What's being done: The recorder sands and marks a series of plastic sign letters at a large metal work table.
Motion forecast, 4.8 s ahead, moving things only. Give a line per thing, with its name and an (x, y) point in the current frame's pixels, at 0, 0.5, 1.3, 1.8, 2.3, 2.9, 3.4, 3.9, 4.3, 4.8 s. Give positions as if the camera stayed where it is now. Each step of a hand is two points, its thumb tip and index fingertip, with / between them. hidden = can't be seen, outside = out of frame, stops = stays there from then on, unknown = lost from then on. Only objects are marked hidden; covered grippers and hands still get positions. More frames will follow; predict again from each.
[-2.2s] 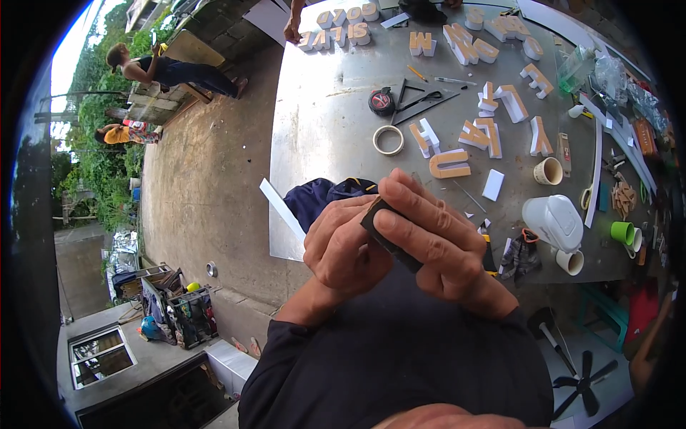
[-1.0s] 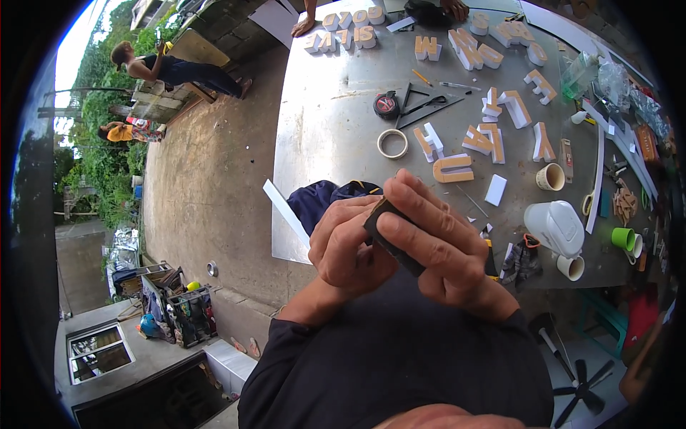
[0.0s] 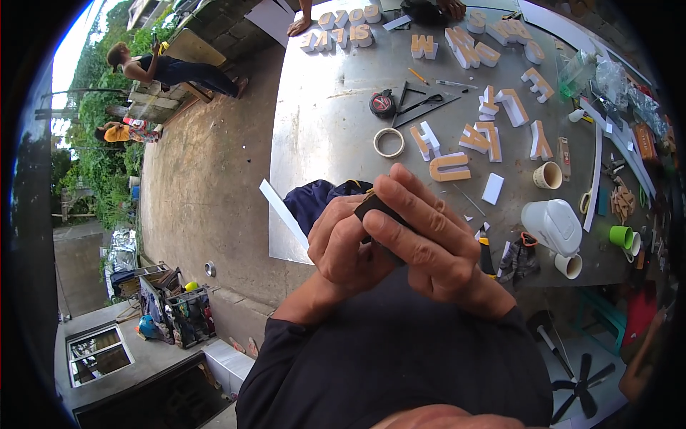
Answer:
flat white plastic strip with rounded corners: (386, 206) (377, 205) (389, 207) (383, 212) (378, 216) (390, 221) (385, 217) (380, 213) (375, 210) (395, 207)
dark folded sandpaper: (379, 217) (430, 193) (395, 200) (380, 215) (439, 170) (402, 223) (399, 221) (389, 209) (443, 168) (405, 203)
left hand: (386, 206)/(377, 204) (378, 209)/(357, 198) (381, 200)/(377, 198) (382, 198)/(378, 193) (373, 213)/(354, 200) (384, 204)/(380, 203) (381, 198)/(378, 197) (378, 199)/(377, 197) (365, 208)/(348, 198) (384, 201)/(377, 199)
right hand: (415, 214)/(378, 191) (449, 198)/(432, 149) (420, 215)/(383, 179) (410, 206)/(380, 174) (450, 186)/(435, 146) (420, 222)/(386, 189) (420, 215)/(387, 180) (411, 210)/(376, 184) (451, 185)/(442, 141) (431, 210)/(401, 169)

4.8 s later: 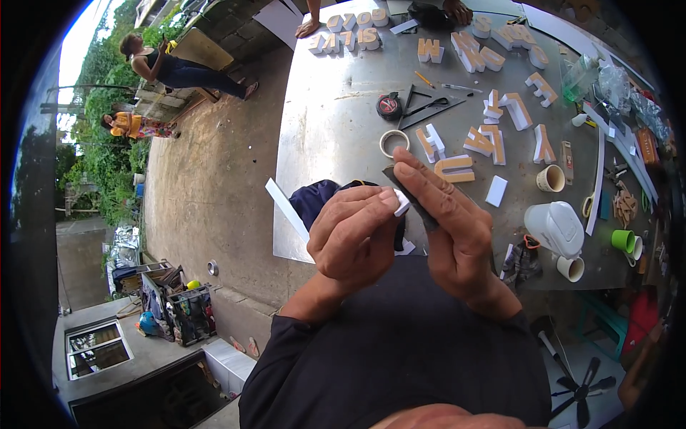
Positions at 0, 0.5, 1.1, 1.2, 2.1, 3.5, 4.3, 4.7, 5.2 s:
flat white plastic strip with rounded corners: (401, 203) (401, 199) (401, 195) (401, 195) hidden (405, 191) (408, 188) (403, 191) (396, 205)
dark folded sandpaper: (411, 198) (396, 220) (396, 207) (406, 189) (393, 200) (450, 186) (416, 189) (414, 188) (486, 173)
left hand: (390, 197)/(383, 194) (393, 198)/(389, 196) (389, 191)/(389, 188) (390, 191)/(388, 189) (391, 185)/(390, 183) (405, 203)/(393, 187) (392, 193)/(395, 185) (395, 192)/(391, 188) (380, 185)/(393, 175)
right hand: (435, 206)/(407, 164) (435, 216)/(393, 178) (434, 202)/(396, 163) (433, 204)/(394, 168) (417, 199)/(395, 159) (466, 201)/(459, 155) (429, 204)/(408, 165) (435, 197)/(416, 158) (498, 186)/(491, 150)

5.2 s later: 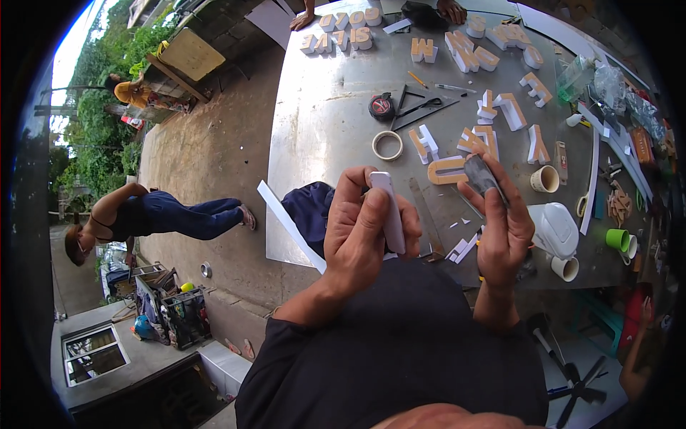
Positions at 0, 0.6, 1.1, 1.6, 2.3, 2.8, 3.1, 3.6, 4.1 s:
flat white plastic strip with rounded corners: (390, 212) (418, 215) (422, 223) (402, 194) (416, 206) (426, 221) (433, 238) (428, 236) (433, 205)
dark folded sandpaper: (482, 178) (459, 216) (456, 190) (491, 192) (465, 180) (471, 172) (486, 221) (466, 204) (505, 199)
left hand: (374, 193)/(387, 182) (411, 211)/(420, 212) (415, 220)/(416, 224) (403, 203)/(411, 184) (426, 219)/(428, 205) (430, 232)/(436, 219) (430, 237)/(433, 236) (425, 240)/(426, 240) (423, 220)/(429, 197)
right hand: (494, 191)/(487, 155) (469, 221)/(448, 202) (470, 208)/(448, 182) (500, 200)/(488, 163) (469, 195)/(457, 164) (470, 198)/(460, 157) (495, 232)/(483, 198) (483, 232)/(458, 210) (513, 211)/(501, 175)

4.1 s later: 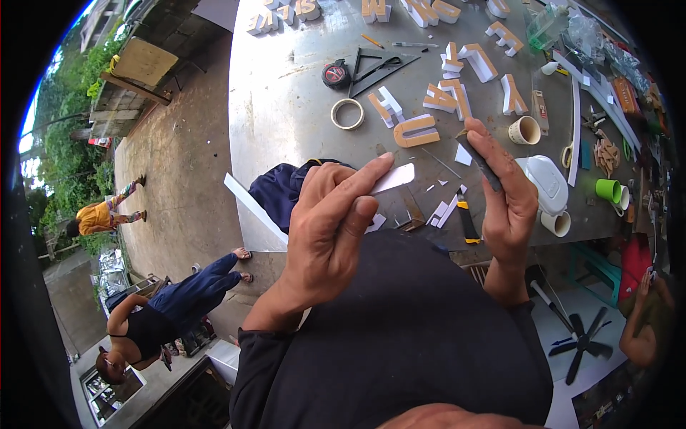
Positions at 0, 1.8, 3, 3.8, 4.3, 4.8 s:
flat white plastic strip with rounded corners: (390, 179) (417, 262) (335, 225) (334, 177) (321, 199) (340, 203)
dark folded sandpaper: (480, 161) (460, 183) (445, 237) (451, 214) (450, 177) (450, 177)
left hand: (380, 199)/(385, 171) (409, 266)/(416, 246) (356, 227)/(338, 236) (331, 172)/(344, 174) (316, 193)/(324, 184) (336, 197)/(340, 187)
right hand: (492, 173)/(472, 133) (470, 191)/(463, 169) (455, 249)/(453, 226) (456, 214)/(462, 204) (386, 218)/(383, 199) (468, 161)/(469, 133)

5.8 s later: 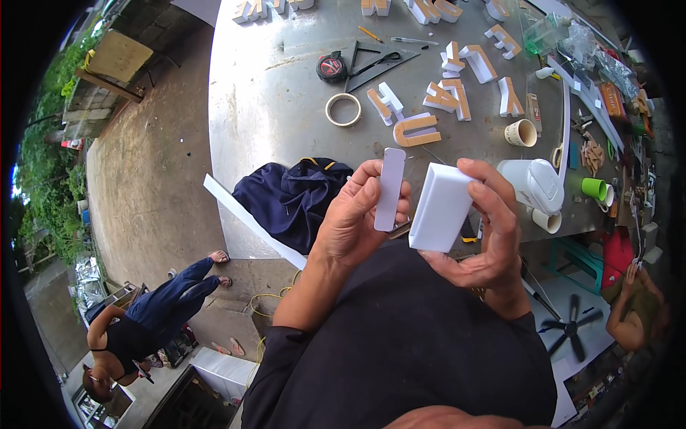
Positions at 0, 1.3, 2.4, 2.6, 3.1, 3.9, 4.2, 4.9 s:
flat white plastic strip with rounded corners: (389, 190) (355, 173) (343, 121) (335, 126) (351, 148) (315, 181) stops
white block letter I with tan face: (441, 208) (465, 152) (458, 138) stops
yellow pencil: (370, 34) (370, 34) (369, 23) (388, 27) (350, 133) (307, 192) (300, 193) (311, 189)
left hand: (367, 179)/(384, 166) (343, 169)/(350, 158) (323, 119)/(337, 110) (317, 127)/(330, 112) (330, 151)/(349, 125) (303, 194)/(308, 161) (301, 202)/(303, 169) (301, 199)/(307, 165)
right hand: (429, 242)/(470, 183) (451, 162)/(476, 130) (379, 29)/(384, 27) (393, 38)/(386, 27) (375, 161)/(376, 125) (317, 195)/(316, 180) (317, 194)/(309, 178) (323, 194)/(319, 178)

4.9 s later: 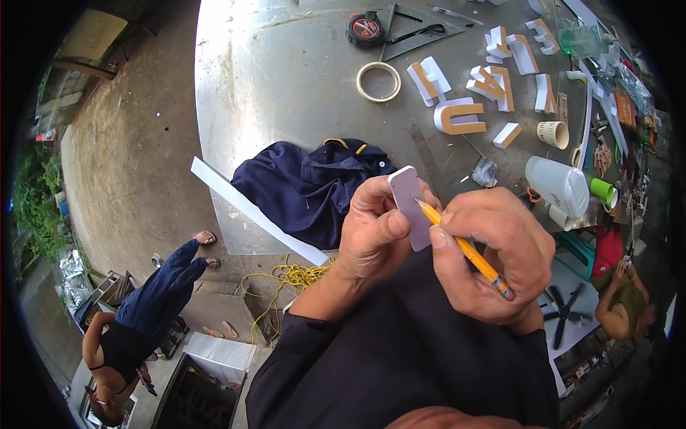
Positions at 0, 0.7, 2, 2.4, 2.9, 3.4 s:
flat white plastic strip with rounded corners: (413, 208) (412, 198) (428, 159) (413, 151) hidden hidden
white block letter I with tan face: (507, 135) (507, 135) (452, 163) (433, 153) (404, 93) (375, 39)
yellow pencil: (465, 249) (519, 230) (536, 206) (506, 175) (438, 89) (430, 36)
left hand: (392, 229)/(396, 176) (384, 205)/(401, 167) (422, 155)/(429, 144) (407, 142)/(413, 132) (388, 89)/(391, 86) (385, 48)/(358, 35)
right hand: (439, 231)/(455, 220) (449, 224)/(463, 211) (462, 200)/(503, 192) (444, 187)/(482, 172) (416, 116)/(425, 88) (399, 76)/(416, 45)

